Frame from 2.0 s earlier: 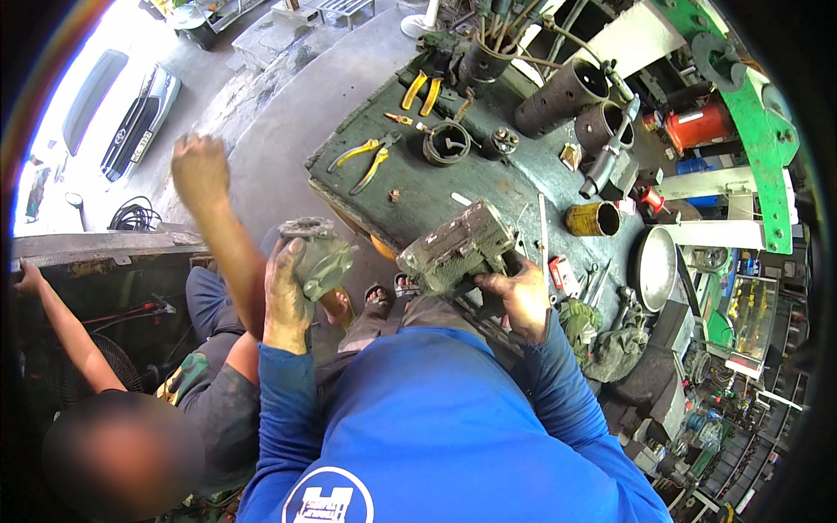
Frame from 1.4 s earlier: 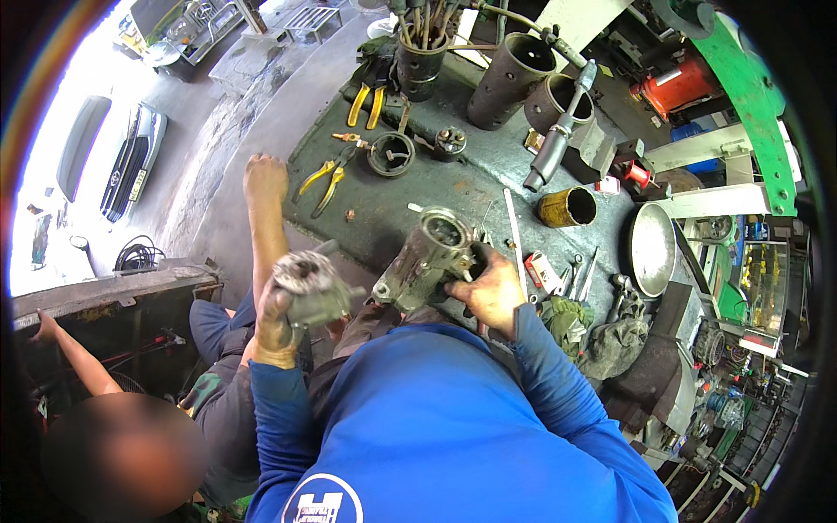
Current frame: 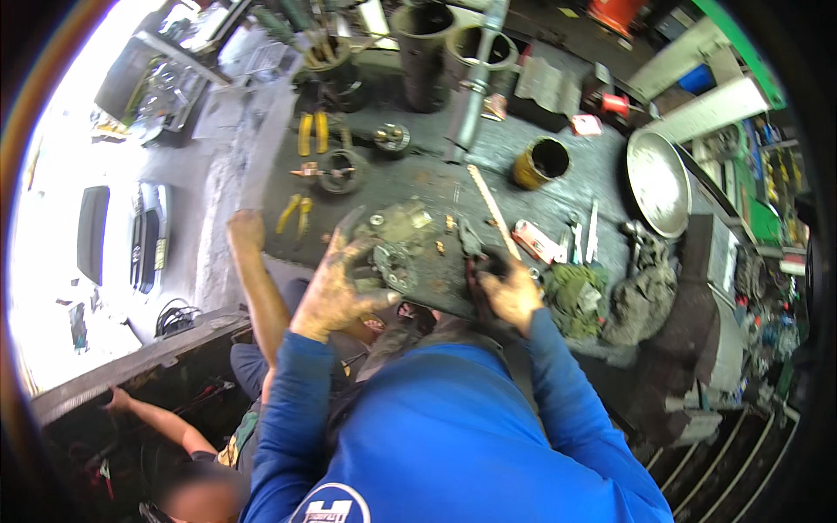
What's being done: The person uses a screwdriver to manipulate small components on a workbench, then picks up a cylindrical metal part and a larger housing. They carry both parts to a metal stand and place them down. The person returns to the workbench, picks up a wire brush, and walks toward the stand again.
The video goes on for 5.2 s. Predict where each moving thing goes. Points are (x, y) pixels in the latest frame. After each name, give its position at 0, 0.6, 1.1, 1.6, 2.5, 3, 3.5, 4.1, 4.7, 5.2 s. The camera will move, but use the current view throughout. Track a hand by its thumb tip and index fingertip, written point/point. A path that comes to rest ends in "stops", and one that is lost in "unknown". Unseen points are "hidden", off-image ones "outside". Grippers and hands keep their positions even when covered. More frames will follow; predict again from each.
round metal brush holder plate: (351, 233) (311, 311) (308, 309) (268, 257) (284, 257) (249, 249) (208, 270) (237, 239) (251, 162) (213, 163)
dark metal motor end cap: hidden (339, 336) (339, 332) (298, 278) (310, 280) (281, 263) (244, 277) (319, 309) (304, 296) (450, 254)
cylindrical metal solenoid: (391, 140) (391, 140) (404, 125) (334, 167) (305, 232) (273, 211) (228, 219) (250, 225) (254, 157) (235, 149)
hollow dark metal cylinder with wire lead: (340, 171) (340, 171) (340, 171) (340, 171) (340, 171) (338, 163) (301, 204) (304, 234) (300, 185) (275, 170)
left hand: (398, 298)/(385, 238) (290, 339)/(323, 290) (281, 341)/(314, 294) (237, 290)/(290, 229) (253, 293)/(295, 243) (228, 284)/(262, 228) (194, 299)/(211, 230) (223, 264)/(241, 220) (234, 187)/(269, 153) (196, 180)/(230, 147)
right hand: (481, 278)/(484, 254) (427, 186)/(436, 153) (390, 148)/(401, 122) (351, 150)/(347, 162) (376, 195)/(366, 136) (341, 190)/(349, 140) (297, 218)/(327, 180) (304, 240)/(338, 216) (292, 256)/(358, 207) (506, 234)/(458, 211)

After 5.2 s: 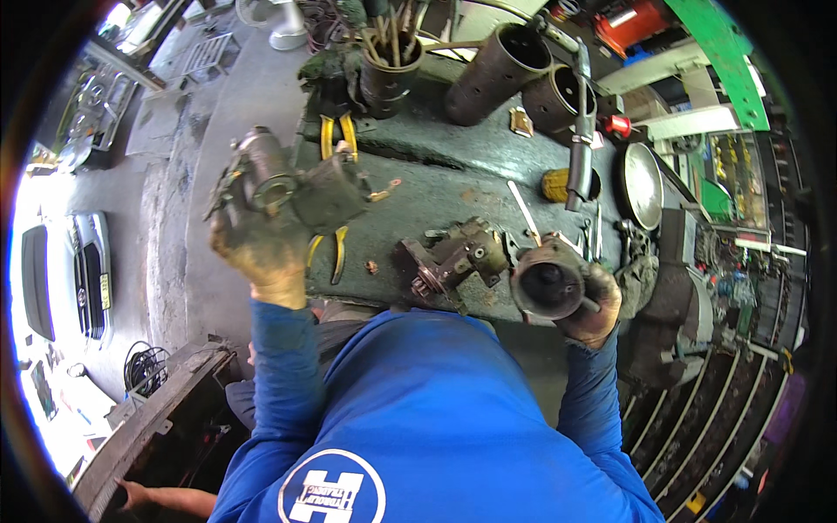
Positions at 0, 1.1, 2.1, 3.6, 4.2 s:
grey starter motor gear housing: (452, 259) (448, 261) (412, 258) outside outside
round metal brush holder plate: (228, 187) (173, 278) (121, 239) (84, 106) (113, 35)
dark metal motor end cap: (548, 281) (509, 283) (467, 316) outside outside
cylindrical metal solenoid: (265, 166) (193, 261) (130, 221) (91, 98) (120, 29)
hollow dark metal cylinder with wire lead: (331, 195) (238, 277) (144, 241) (101, 92) (131, 22)
left hand: (211, 216)/(243, 162) (172, 307)/(187, 249) (110, 258)/(135, 221) (80, 106)/(90, 105) unknown
right hand: (600, 266)/(548, 242) (505, 265)/(487, 249) (444, 353)/(445, 313) outside outside

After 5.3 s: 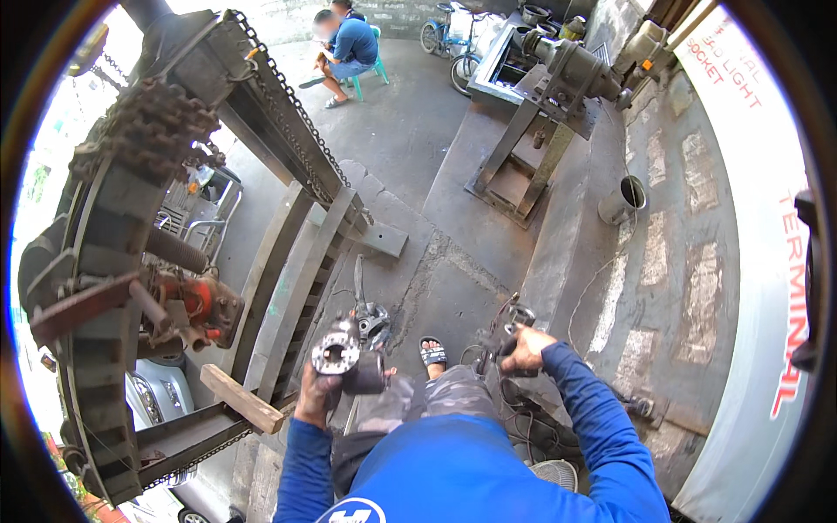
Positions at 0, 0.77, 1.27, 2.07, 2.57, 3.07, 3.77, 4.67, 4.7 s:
grey starter motor gear housing: (513, 327) (464, 118) (459, 103) (501, 111) (505, 122) stops
round metal brush holder plate: (335, 353) (381, 101) (361, 70) (421, 100) (456, 102) (486, 111) (492, 114) hidden hidden
dark metal motor end cap: (513, 356) (457, 110) (456, 95) (496, 107) (508, 129) (496, 139) stops
cylindrical metal solenoid: (344, 329) (384, 90) (364, 65) (422, 99) (458, 100) (484, 106) (490, 111) (485, 117) (485, 117)
hollow dark metal cylinder with wire lead: (365, 373) (397, 119) (377, 88) (425, 115) (456, 114) (470, 118) (489, 123) stops
left hand: (333, 380)/(338, 336) (385, 100)/(377, 101) (364, 67)/(358, 74) (426, 97)/(415, 103) (458, 98)/(454, 107) (487, 111)/(483, 112) (492, 112)/(492, 117) (410, 136)/(405, 141) (404, 135)/(399, 141)
right hand: (503, 369)/(510, 350) (459, 128)/(466, 135) (449, 96)/(454, 105) (499, 108)/(502, 110) (503, 135)/(511, 142) (492, 147)/(503, 156) (490, 147)/(502, 155) (464, 146)/(470, 155) (462, 144)/(468, 151)

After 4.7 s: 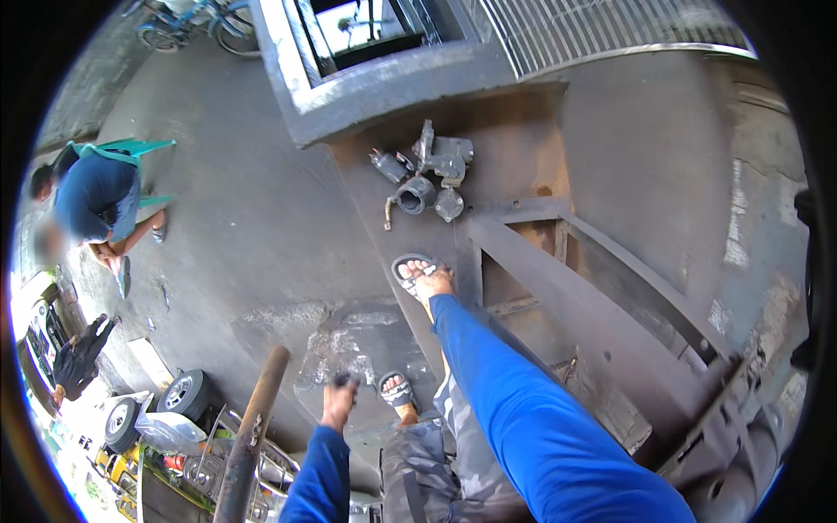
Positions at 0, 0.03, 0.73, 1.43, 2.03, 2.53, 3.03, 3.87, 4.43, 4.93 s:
left hand: (356, 377)/(352, 375) (352, 390)/(348, 386) (307, 477)/(307, 470) (517, 394)/(504, 386) (595, 415)/(588, 404) (609, 494)/(609, 486) (608, 519)/(606, 514) (635, 486)/(635, 480) (628, 499)/(624, 493) (633, 493)/(635, 487)
right hand: (414, 271)/(427, 260) (410, 274)/(421, 262) outside/(548, 514) (535, 506)/(527, 504) (479, 501)/(471, 497) (499, 513)/(493, 511) (511, 519)/(503, 515) outside (560, 518)/(558, 517) (582, 522)/(578, 521)

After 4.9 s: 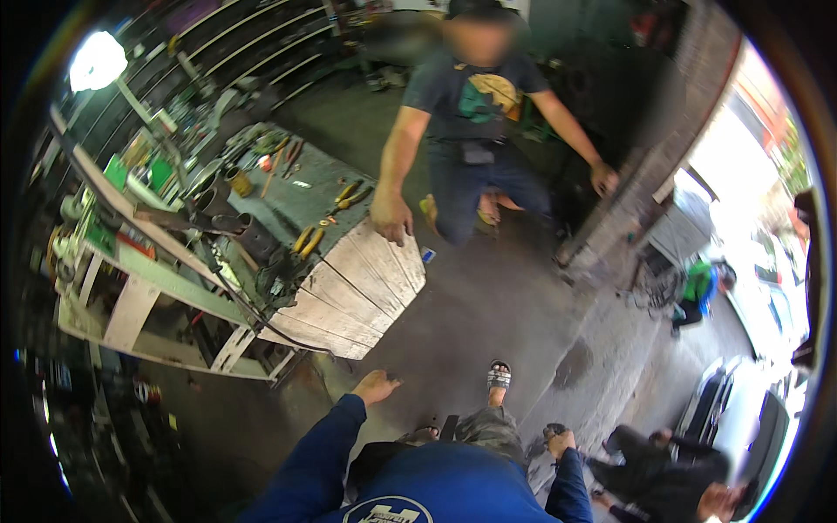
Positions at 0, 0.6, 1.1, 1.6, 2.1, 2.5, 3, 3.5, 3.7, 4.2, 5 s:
left hand: (398, 390)/(389, 383) (428, 275)/(415, 269) (406, 225)/(391, 227) (385, 241)/(366, 244) (379, 251)/(351, 246) (388, 242)/(358, 248) (376, 217)/(355, 240) (330, 138)/(316, 145) (332, 131)/(320, 139) (360, 153)/(357, 167) (384, 169)/(389, 177)
right hand: (545, 431)/(547, 431) (541, 266)/(539, 269) (485, 236)/(485, 239) (447, 218)/(446, 222) (425, 207)/(427, 210) (388, 181)/(389, 183) (360, 166)/(363, 168) (391, 136)/(395, 137) (385, 122)/(390, 123) (348, 134)/(349, 136) (321, 218)/(311, 227)

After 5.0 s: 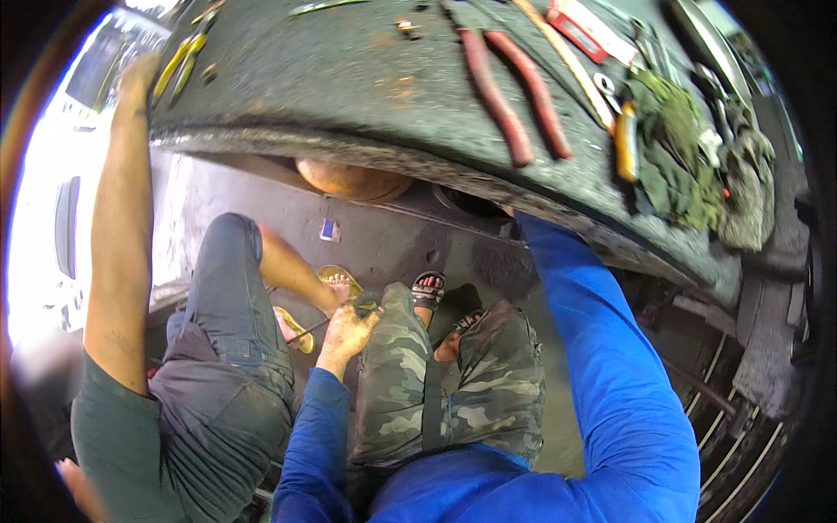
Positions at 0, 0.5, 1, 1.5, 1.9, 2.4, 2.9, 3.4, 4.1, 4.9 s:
wire brush: hidden (491, 293) (605, 374) (669, 310) (680, 222) (678, 234) (489, 116) (377, 32) (297, 22) (201, 6)
left hand: (380, 311)/(374, 301) (398, 361)/(389, 339) (543, 453)/(543, 421) (386, 379)/(361, 310) (350, 280)/(335, 279) (398, 295)/(383, 305) (337, 237)/(339, 242) (227, 206)/(236, 210) (229, 220)/(237, 215) (204, 199)/(207, 210)
right hand: (493, 180)/(506, 160) (498, 292)/(493, 259) (592, 451)/(541, 402) (638, 376)/(642, 362) (672, 304)/(676, 285) (668, 284)/(680, 274) (560, 200)/(567, 165) (441, 63)/(440, 32) (305, 43)/(342, 16) (196, 26)/outside

